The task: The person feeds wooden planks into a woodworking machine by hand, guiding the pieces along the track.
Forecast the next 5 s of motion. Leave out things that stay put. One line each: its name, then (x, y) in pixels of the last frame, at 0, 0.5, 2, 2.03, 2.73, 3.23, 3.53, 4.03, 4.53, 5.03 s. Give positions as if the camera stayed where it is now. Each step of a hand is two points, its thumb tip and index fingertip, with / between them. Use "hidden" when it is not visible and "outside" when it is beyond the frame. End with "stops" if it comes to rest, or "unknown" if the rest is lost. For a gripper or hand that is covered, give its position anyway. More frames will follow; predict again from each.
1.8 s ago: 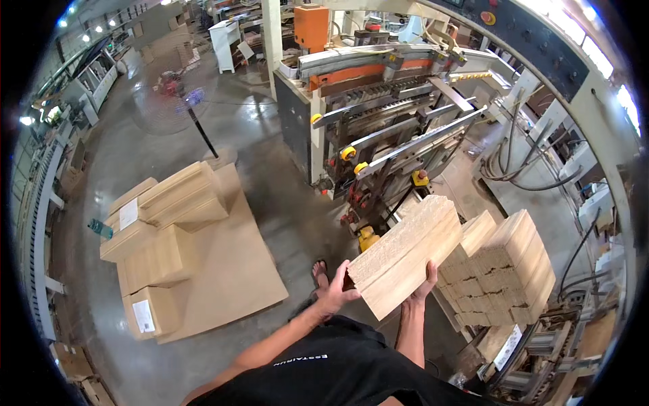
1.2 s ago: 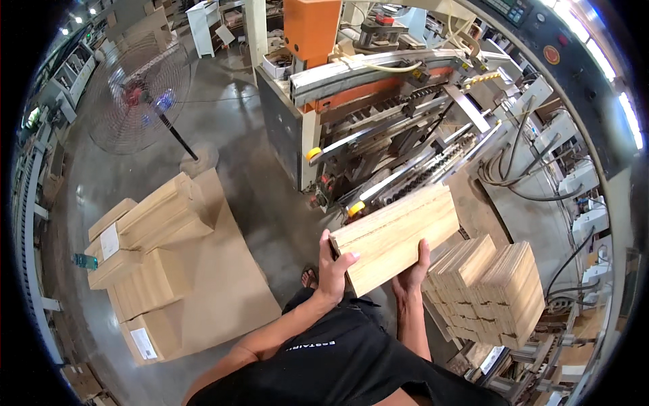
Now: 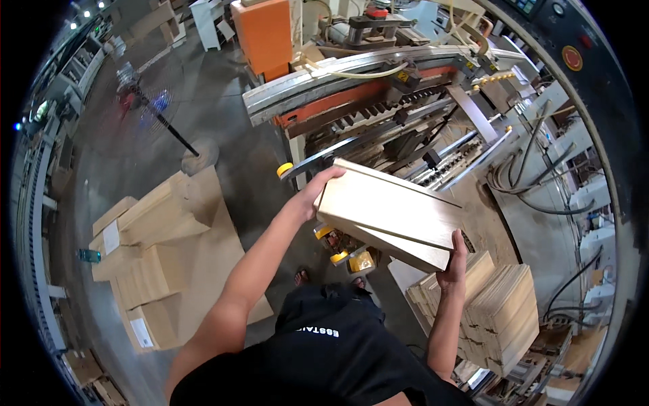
stack of light wooden planks: (385, 221) (388, 223) (340, 198) (341, 198) (339, 192) (337, 181) stops
grooved wooden plank: (390, 206) (393, 209) (348, 192) (349, 192) (400, 185) (403, 182) (397, 169) (395, 160) (397, 155) (400, 155)
left hand: (342, 170)/(353, 180) (349, 159)/(357, 170) (303, 171)/(313, 177) (307, 174)/(312, 179) (317, 168)/(313, 173) (429, 126)/(385, 118) (392, 150)/(356, 153) (387, 143)/(374, 153) (387, 136)/(376, 148) (387, 135)/(377, 146)
right hand: (458, 230)/(440, 228) (471, 228)/(465, 215) (395, 235)/(397, 222) (395, 235)/(398, 222) (446, 220)/(439, 214) (432, 203)/(426, 198) (433, 193)/(428, 191) (432, 184)/(436, 182) (457, 162)/(457, 166) (457, 168)/(462, 171)

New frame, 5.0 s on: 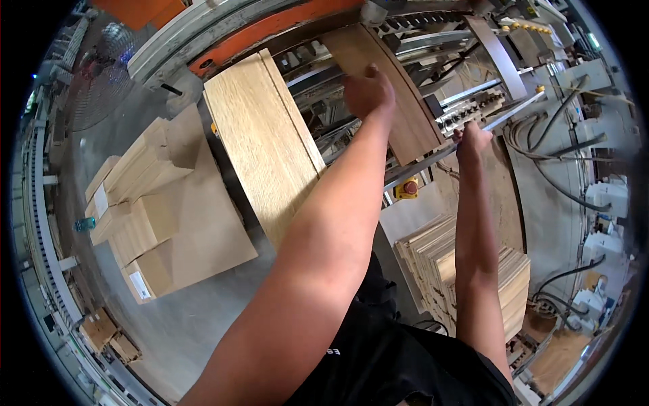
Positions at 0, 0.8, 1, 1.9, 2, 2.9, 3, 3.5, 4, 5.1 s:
grooved wooden plank: (388, 96) (365, 92) (364, 95) (351, 92) (357, 93) (474, 67) (457, 93) (376, 107) (384, 93) (398, 71)
left hand: (372, 68)/(358, 82) (350, 62)/(335, 83) (358, 60)/(338, 81) (337, 63)/(319, 76) (335, 73)/(317, 76) (481, 68)/(460, 54) (464, 66)/(444, 54) (347, 69)/(342, 83) (351, 59)/(352, 75) (369, 55)/(370, 63)
right hand: (469, 122)/(476, 126) (452, 118)/(468, 124) (452, 119)/(472, 128) (453, 119)/(473, 126) (452, 119)/(472, 126) (457, 115)/(471, 124) (455, 114)/(470, 123) (461, 106)/(470, 120) (469, 119)/(476, 125) (483, 112)/(489, 122)

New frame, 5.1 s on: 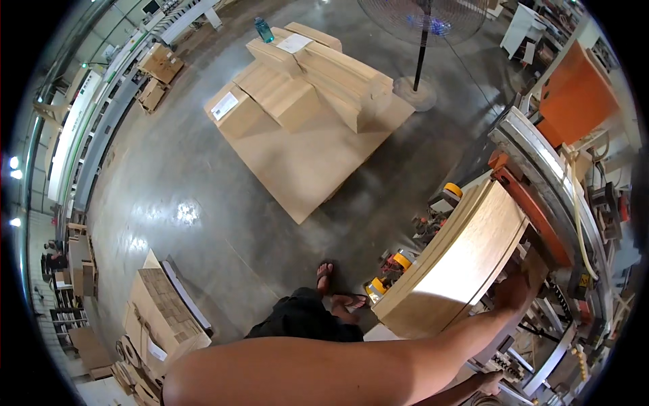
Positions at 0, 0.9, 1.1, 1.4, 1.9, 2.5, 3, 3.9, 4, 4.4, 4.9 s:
grooved wooden plank: (519, 299) (515, 304) (516, 297) (514, 307) (514, 294) (484, 370) (518, 360) (516, 376) stops
grooved wooden plank: (462, 264) (462, 264) (462, 264) (462, 264) (462, 264) (455, 264) (458, 271) (493, 327) (491, 324) (495, 312) (506, 299)
left hand: (526, 275)/(519, 277) (526, 263)/(515, 261) (523, 268)/(514, 254) (546, 334)/(556, 298) (473, 259)/(453, 218) (464, 253)/(443, 211) (465, 255)/(448, 211) (500, 332)/(523, 301) (498, 329)/(519, 297) (514, 293)/(505, 263) (516, 276)/(501, 273)
right hand: (503, 370)/(495, 378) (473, 327)/(496, 325) (470, 320)/(494, 317) (480, 324)/(501, 323) (476, 332)/(496, 322) outside/(470, 403) (493, 393)/(501, 382) (502, 344)/(503, 340) (501, 348)/(501, 343) (498, 360)/(501, 348) (503, 355)/(503, 341)

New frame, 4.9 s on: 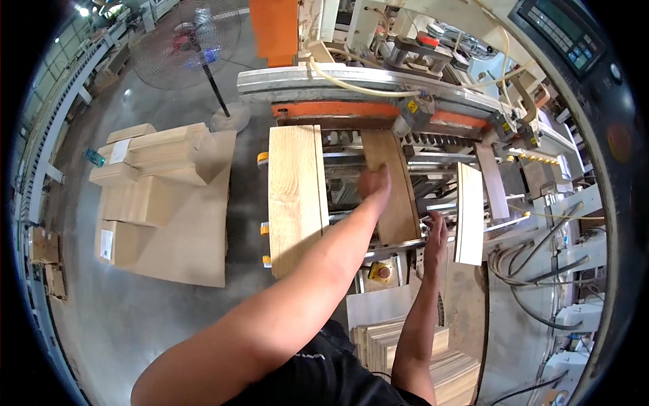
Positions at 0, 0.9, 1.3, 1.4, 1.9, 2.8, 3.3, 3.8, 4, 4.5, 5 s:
grooved wooden plank: (391, 186) (409, 184) (402, 186) (399, 184) (398, 188) (393, 185) (407, 180) (405, 199) (387, 206) (394, 192) (397, 191)
left hand: (385, 167)/(375, 176) (400, 167)/(394, 180) (397, 166)/(390, 176) (396, 165)/(388, 175) (392, 161)/(387, 177) (370, 176)/(375, 163) (377, 182)/(388, 163) (402, 167)/(402, 166) (373, 170)/(373, 175) (376, 161)/(372, 173) (384, 164)/(375, 176)
right hand: (439, 218)/(430, 212) (452, 215)/(446, 225) (440, 212)/(443, 216) (439, 213)/(443, 216) (434, 213)/(432, 218) (438, 207)/(432, 215) (448, 214)/(436, 211) (445, 213)/(436, 209) (446, 214)/(438, 209) (450, 224)/(439, 217) (439, 217)/(435, 222)

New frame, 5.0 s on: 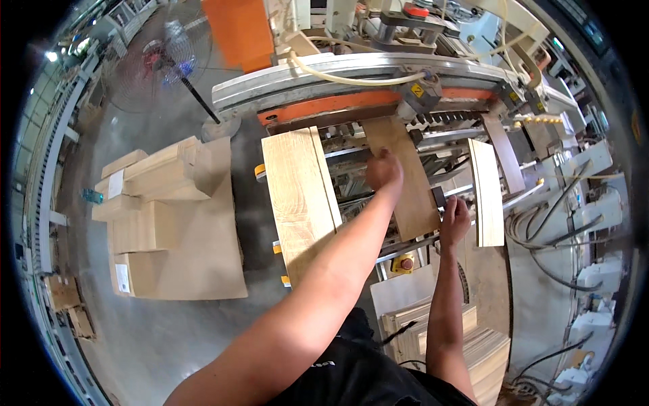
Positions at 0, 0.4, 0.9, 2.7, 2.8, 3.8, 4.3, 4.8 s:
grooved wooden plank: (404, 178) (410, 179) (397, 178) (438, 230) (443, 235) (500, 230) (536, 256) (536, 256)
left hand: (384, 150)/(377, 163) (393, 152)/(393, 167) (385, 147)/(386, 163) (326, 186)/(284, 161) (326, 186)/(284, 161) unknown
right hand: (452, 199)/(448, 203) (455, 202)/(453, 205) (450, 197)/(449, 199) (408, 251)/(418, 229) (418, 253)/(428, 235) (493, 245)/(489, 242) (490, 286)/(482, 277) unknown

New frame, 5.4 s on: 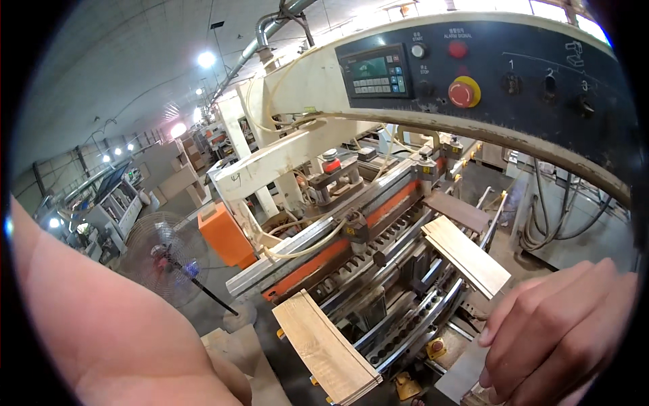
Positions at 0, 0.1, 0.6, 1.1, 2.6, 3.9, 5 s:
grooved wooden plank: (323, 348) (323, 348) (323, 348) (323, 348) (323, 348) (326, 339) (379, 295)

